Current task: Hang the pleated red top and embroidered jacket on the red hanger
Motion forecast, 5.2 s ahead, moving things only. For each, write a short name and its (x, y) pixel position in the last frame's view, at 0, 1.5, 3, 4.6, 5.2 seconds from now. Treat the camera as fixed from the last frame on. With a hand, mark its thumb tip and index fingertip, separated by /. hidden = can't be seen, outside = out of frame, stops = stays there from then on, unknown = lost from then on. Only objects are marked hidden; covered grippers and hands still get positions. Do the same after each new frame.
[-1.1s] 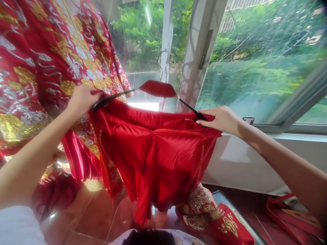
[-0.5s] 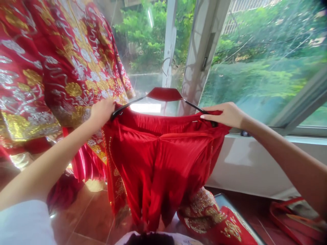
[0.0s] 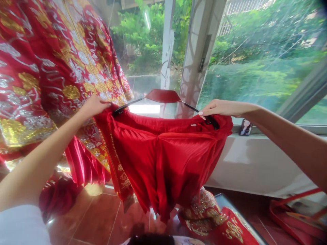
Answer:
pleated red top: (162, 160) (192, 143) (172, 150) (167, 147) (166, 149)
left hand: (111, 104)/(106, 110) (192, 97)/(193, 82) (133, 107)/(124, 115) unknown
right hand: (195, 114)/(206, 122) (237, 70)/(238, 75) (216, 112)/(214, 112) (194, 102)/(202, 115) (185, 100)/(193, 106)

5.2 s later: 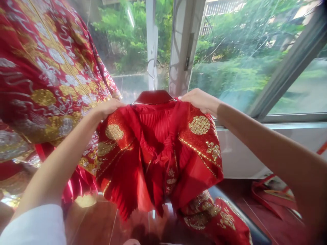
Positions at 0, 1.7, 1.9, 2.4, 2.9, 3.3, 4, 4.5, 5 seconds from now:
pleated red top: (159, 153) (162, 154) (162, 153) (161, 149) (167, 145) (167, 142) (165, 143) (166, 144) (164, 147)
left hand: (127, 110)/(127, 114) (120, 105)/(119, 115) (123, 111)/(122, 113) (155, 180)/(150, 175) (157, 194)/(157, 190) (160, 200)/(160, 202) unknown
right hand: (174, 101)/(182, 107) (178, 105)/(182, 107) (178, 107)/(179, 108) (164, 180)/(161, 183) (156, 187)/(158, 193) (155, 187)/(160, 199) (157, 156)/(154, 164) (163, 171)/(165, 166) (154, 162)/(152, 165)

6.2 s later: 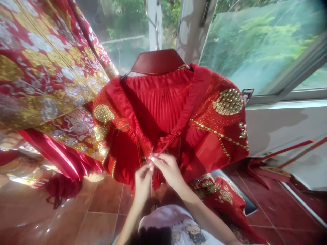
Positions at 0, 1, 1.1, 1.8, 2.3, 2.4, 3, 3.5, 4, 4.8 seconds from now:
pleated red top: (168, 128) (167, 128) (168, 127) (172, 130) (174, 129) (173, 130) (169, 131) (169, 131) (169, 136) (164, 139)
left hand: (152, 166)/(155, 163) (151, 151)/(147, 151) (151, 151)/(146, 145) (151, 154)/(153, 150) (143, 162)/(143, 156) (143, 165)/(142, 156) (102, 172)/(98, 166) (158, 158)/(161, 161) (85, 127)/(83, 124) (149, 124)/(152, 123)
right hand: (151, 158)/(149, 162) (157, 165)/(155, 173) (156, 163)/(155, 172) (153, 162)/(150, 170) (152, 163)/(151, 172) (152, 163)/(151, 172) (156, 160)/(156, 168) (158, 159)/(155, 166) (222, 116)/(213, 119) (167, 117)/(166, 118)

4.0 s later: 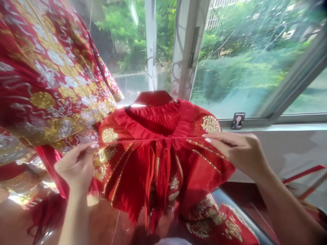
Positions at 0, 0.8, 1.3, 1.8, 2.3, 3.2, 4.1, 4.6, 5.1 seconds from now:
pleated red top: (163, 155) (161, 157) (161, 159) (160, 160) (159, 161) (160, 156) (160, 160) stops
left hand: (96, 145)/(95, 142) (149, 144)/(152, 142) (152, 143)/(152, 141) (143, 130)/(136, 133) (131, 135)/(133, 136) (151, 131)/(151, 135) (143, 124)/(141, 131) (145, 128)/(137, 136) (141, 128)/(136, 132)
right hand: (206, 140)/(200, 142) (164, 138)/(163, 138) (165, 139)/(158, 137) (171, 127)/(171, 126) (171, 142)/(165, 135) (158, 129)/(149, 114) (165, 123)/(161, 113) (165, 124)/(166, 118) (178, 116)/(178, 119)

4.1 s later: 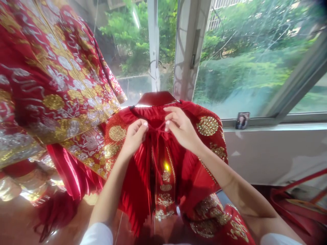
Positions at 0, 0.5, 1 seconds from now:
right hand: (168, 122)/(164, 112) (168, 123)/(169, 118) (181, 115)/(181, 118)

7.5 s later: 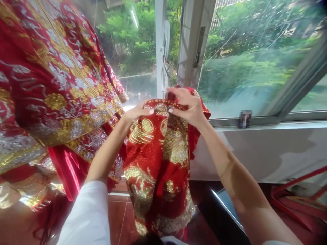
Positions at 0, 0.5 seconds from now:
left hand: (160, 110)/(160, 102) (161, 116)/(165, 122)
right hand: (167, 110)/(165, 108) (171, 106)/(172, 107)

